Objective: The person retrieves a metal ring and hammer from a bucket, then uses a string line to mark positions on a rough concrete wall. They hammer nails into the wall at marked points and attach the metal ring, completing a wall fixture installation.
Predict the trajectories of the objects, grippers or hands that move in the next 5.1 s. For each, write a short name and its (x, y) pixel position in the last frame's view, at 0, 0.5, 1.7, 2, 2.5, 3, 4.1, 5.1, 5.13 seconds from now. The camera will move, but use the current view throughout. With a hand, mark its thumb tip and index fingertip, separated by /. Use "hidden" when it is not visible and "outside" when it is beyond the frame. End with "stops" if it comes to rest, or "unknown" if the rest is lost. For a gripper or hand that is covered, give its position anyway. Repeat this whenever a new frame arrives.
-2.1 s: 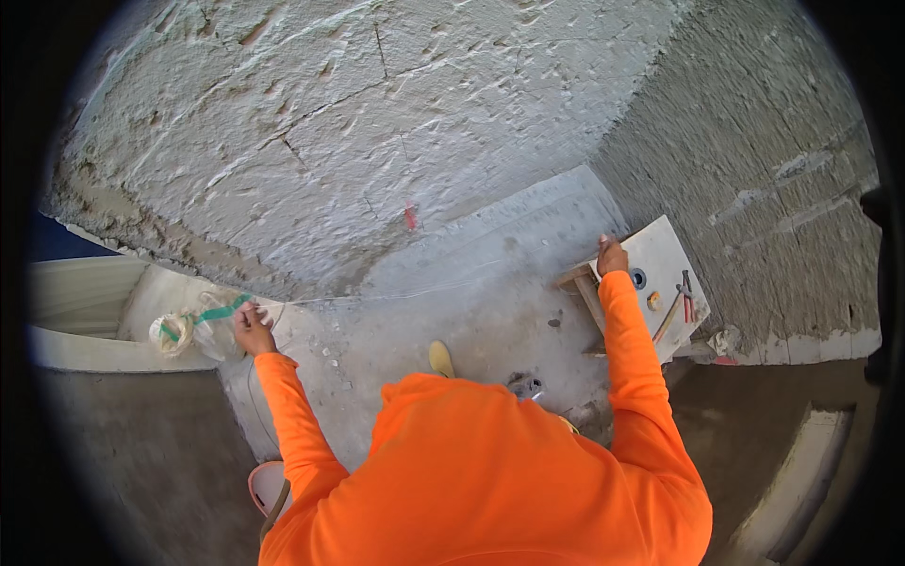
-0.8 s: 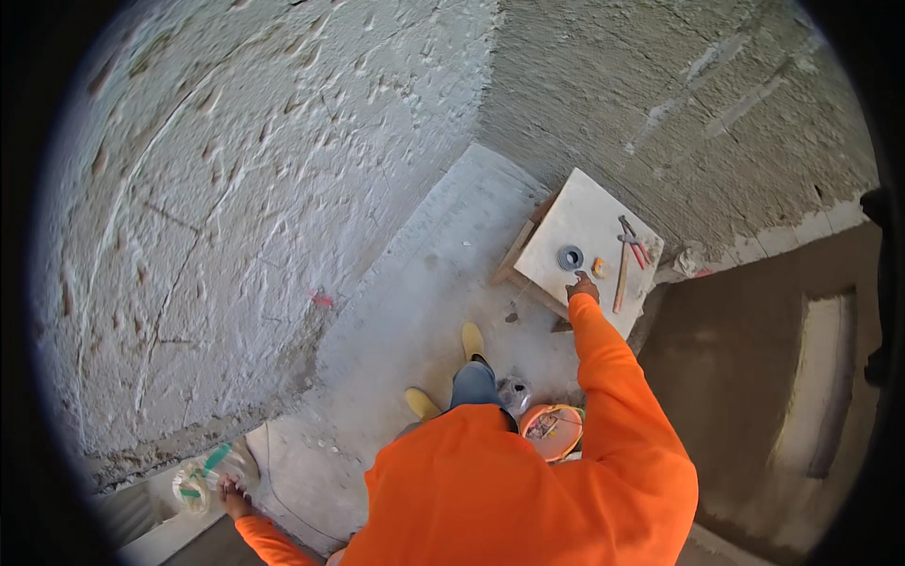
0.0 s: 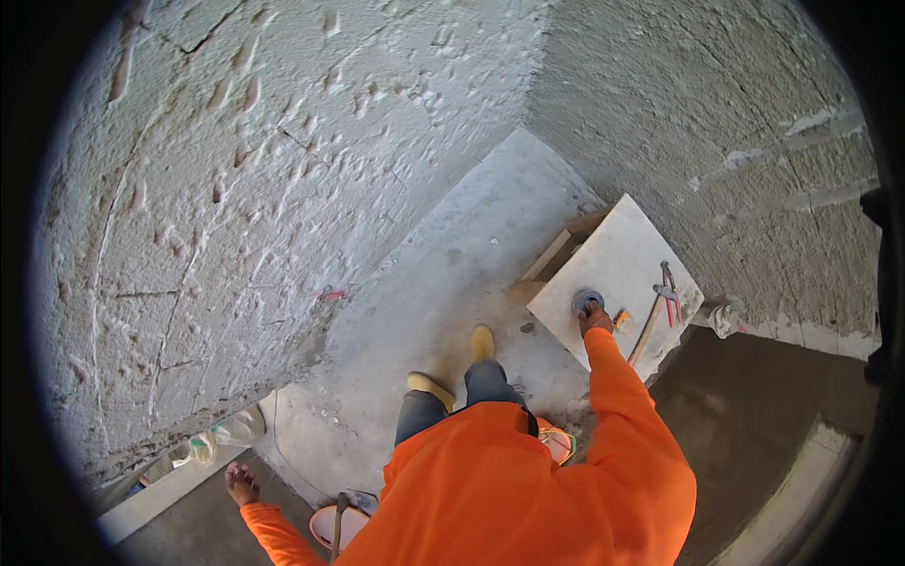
gray ring-shaped string spool: (587, 303) (472, 207) (350, 363) (307, 410) (284, 427) (284, 427) (284, 427) hidden hidden
white string line: hidden hidden hidden hidden hidden (207, 413) (200, 410) (302, 310) (305, 309)
left hand: (234, 465)/(234, 463) (282, 448)/(282, 441) outside outside (283, 522)/(282, 521) (203, 432)/(201, 430) (197, 441)/(196, 436) (278, 352)/(264, 341) (303, 332)/(288, 314)
right hand: (577, 313)/(588, 303) (467, 227)/(482, 217) (346, 376)/(348, 363) (305, 422)/(298, 411) (281, 425)/(284, 417) (198, 405)/(202, 400) (203, 386)/(207, 381) (299, 309)/(311, 304) (302, 311)/(314, 304)

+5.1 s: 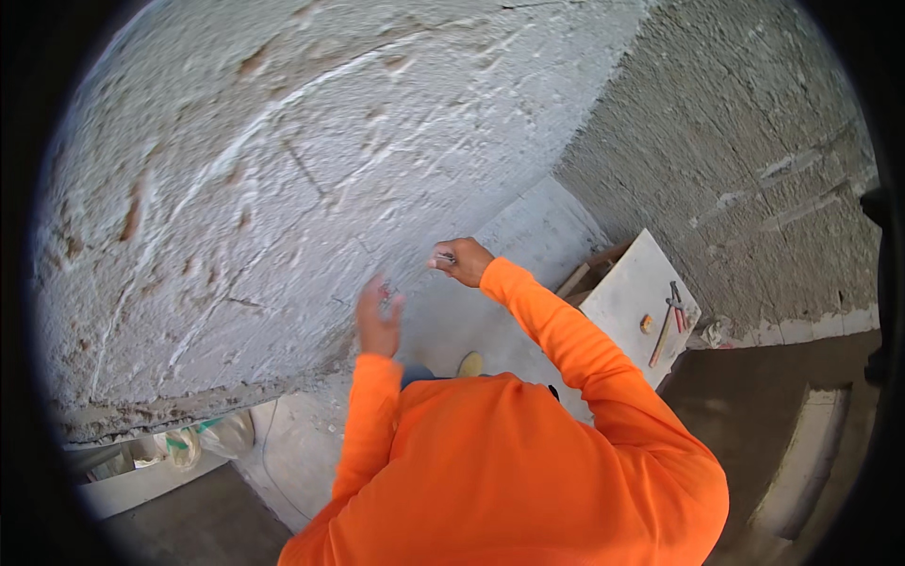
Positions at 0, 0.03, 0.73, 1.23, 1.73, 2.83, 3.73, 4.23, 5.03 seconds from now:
white string line: (428, 265) (433, 264) (515, 195) (548, 173) (567, 160) (576, 229) (575, 233) (574, 236) (632, 205)
red-handled pincers: (677, 306) (677, 306) (677, 306) (677, 306) (677, 306) (677, 306) (677, 306) (678, 295) (663, 261)
left hand: (370, 315)/(357, 300) (413, 292)/(404, 270) (502, 194)/(503, 194) (520, 176)/(522, 177) (526, 154)/(527, 155) (534, 197)/(535, 201) (562, 241)/(555, 243) (578, 235)/(570, 236) (631, 201)/(625, 198)
right hand: (430, 261)/(438, 261) (434, 263)/(442, 261) (528, 198)/(531, 202) (577, 170)/(584, 178) (605, 157)/(604, 160) (607, 260)/(598, 262) (665, 326)/(675, 324) (675, 317)/(674, 311) (659, 294)/(653, 292)

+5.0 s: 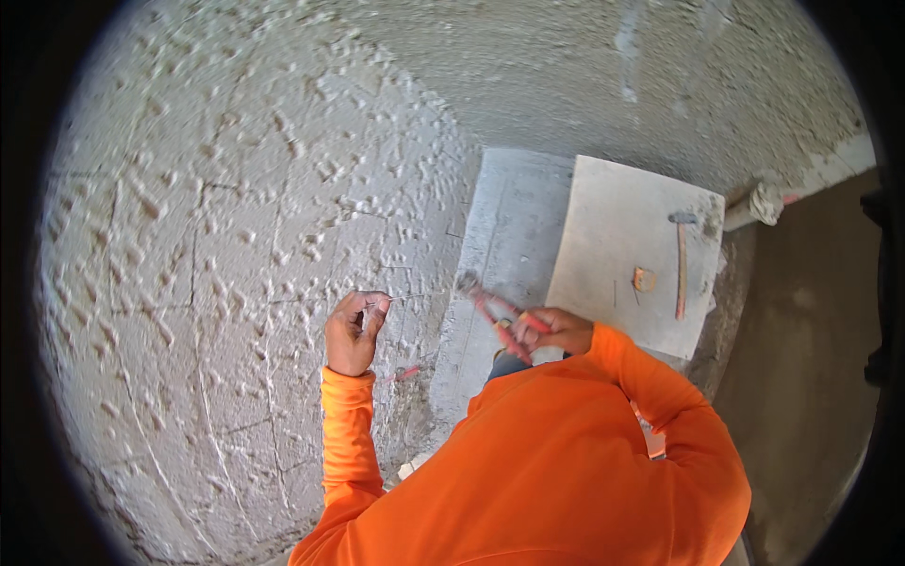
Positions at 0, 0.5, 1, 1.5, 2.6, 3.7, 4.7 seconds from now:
white string line: (397, 299) (348, 341) (367, 345) hidden (438, 280) (446, 319) (439, 315)
red-handled pincers: (495, 313) (413, 348) (435, 348) (641, 244) (677, 321) stops
left hand: (385, 305)/(382, 303) (331, 348)/(330, 345) (346, 351)/(348, 350) (324, 345)/(325, 341) (428, 292)/(431, 290) (446, 326)/(451, 319) (438, 320)/(445, 317)
right hand: (527, 344)/(524, 340) (450, 358)/(457, 360) (467, 384)/(475, 355) (627, 253)/(625, 272) (619, 270)/(622, 259) (456, 316)/(451, 314) (454, 318)/(446, 312)

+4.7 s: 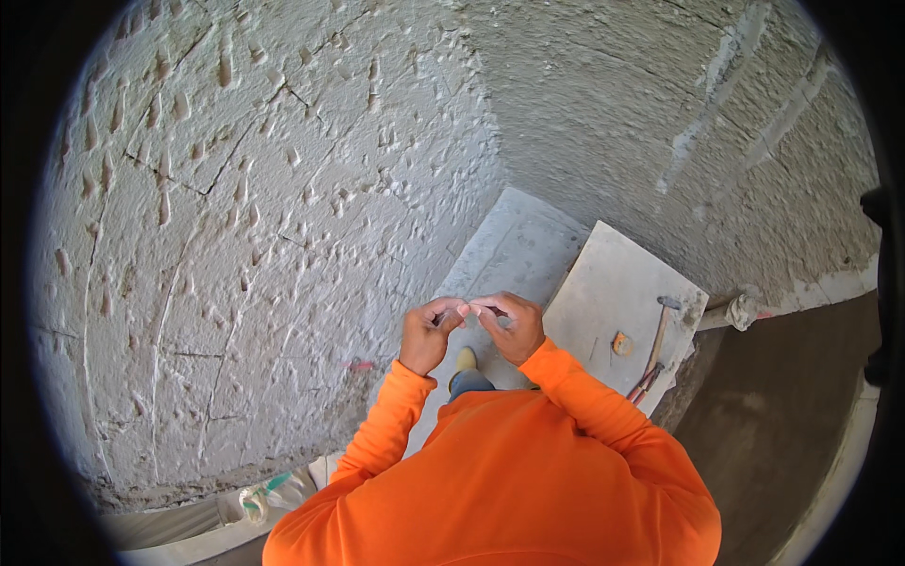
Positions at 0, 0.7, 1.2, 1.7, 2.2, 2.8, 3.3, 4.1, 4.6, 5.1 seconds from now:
white string line: (468, 304) (468, 298) (483, 298) (456, 339) (426, 342) (402, 271) (396, 259) (408, 267) (400, 245) (399, 251)
left hand: (466, 309)/(469, 309) (460, 302)/(461, 298) (463, 316)/(474, 307) (453, 340)/(452, 342) (414, 341)/(414, 343) (389, 276)/(391, 275) (390, 261)/(390, 259) (399, 262)/(399, 257) (383, 248)/(384, 245) (395, 252)/(393, 247)
right hand: (483, 311)/(478, 303) (481, 304)/(480, 300) (495, 297)/(494, 291) (565, 345)/(570, 343) (582, 347)/(590, 347) (517, 295)/(522, 283) (407, 259)/(407, 258) (414, 266)/(412, 267) (406, 236)/(405, 227) (401, 246)/(397, 248)

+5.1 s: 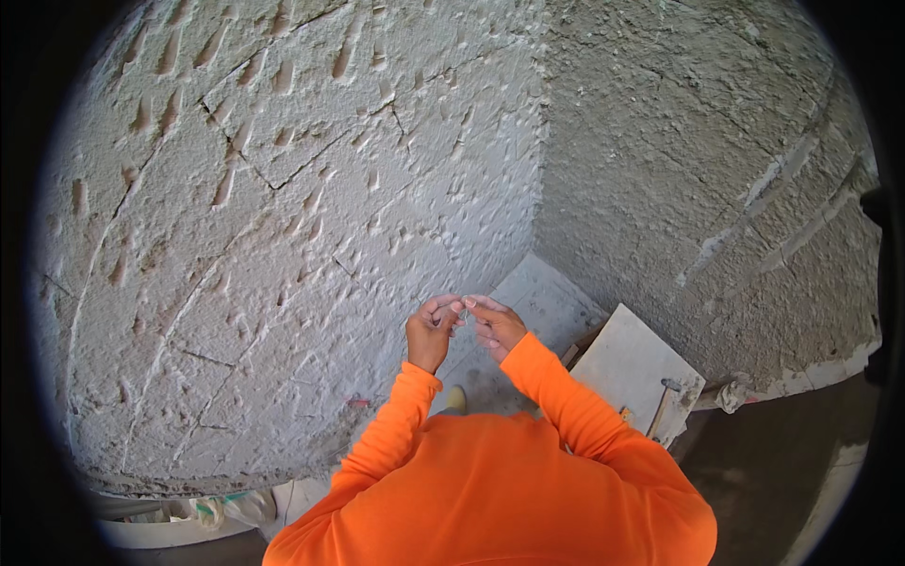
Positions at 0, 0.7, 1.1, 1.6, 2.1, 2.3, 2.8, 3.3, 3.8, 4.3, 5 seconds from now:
white string line: (465, 307) (457, 333) (452, 326) (437, 333) (429, 316) (424, 313) (431, 325) (428, 343) (436, 335) (436, 314) (437, 313)
left hand: (461, 307)/(457, 301) (444, 345)/(447, 344) (447, 336)/(448, 334) (428, 336)/(432, 335) (422, 322)/(422, 322) (416, 315)/(417, 313) (421, 331)/(422, 329) (423, 344)/(427, 340) (428, 335)/(429, 332) (433, 322)/(438, 323) (432, 316)/(438, 315)
right hand: (471, 303)/(463, 303) (466, 325)/(457, 332) (458, 323)/(451, 321) (442, 343)/(449, 334) (437, 313)/(428, 303) (435, 316)/(430, 310) (443, 321)/(434, 314) (428, 349)/(440, 351) (442, 337)/(440, 338) (453, 290)/(453, 296) (445, 314)/(444, 293)

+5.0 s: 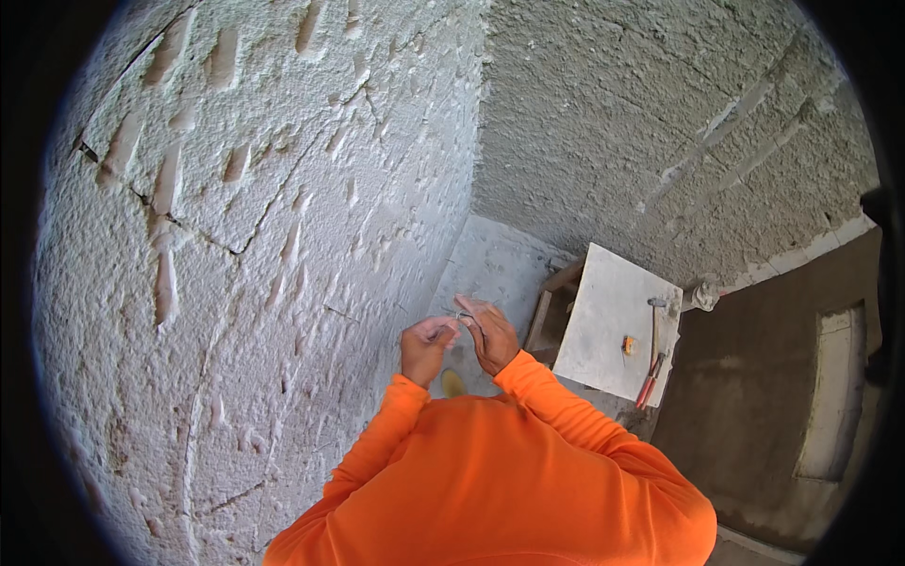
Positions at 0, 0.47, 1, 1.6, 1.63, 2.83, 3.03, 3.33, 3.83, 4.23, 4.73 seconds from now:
white string line: (458, 321) (470, 323) (481, 321) hidden hidden hidden hidden hidden hidden hidden hidden
wooden-handled hammer: (653, 334) (653, 334) (653, 334) (653, 334) (653, 334) (669, 238) (571, 213) (480, 226) (468, 255) (463, 253) (476, 240)
steel nail: (464, 314) (485, 297) (502, 306) hidden hidden (436, 240) hidden hidden hidden hidden hidden
left hand: (452, 326)/(455, 321) (451, 344)/(452, 345) (463, 333)/(461, 329) (479, 286)/(477, 285) (471, 282)/(468, 280) (441, 242)/(439, 239) (442, 241)/(442, 238) (443, 239)/(445, 236) (442, 240)/(447, 243) (443, 244)/(442, 241) (458, 238)/(453, 229)
right hand: (471, 320)/(464, 298) (493, 302)/(492, 305) (505, 302)/(500, 310) (557, 309)/(556, 308) (580, 311)/(576, 312) (652, 245)/(661, 237) (556, 209)/(560, 193) (467, 220)/(467, 214) (448, 237)/(447, 236) (446, 233)/(445, 232) (459, 222)/(459, 221)

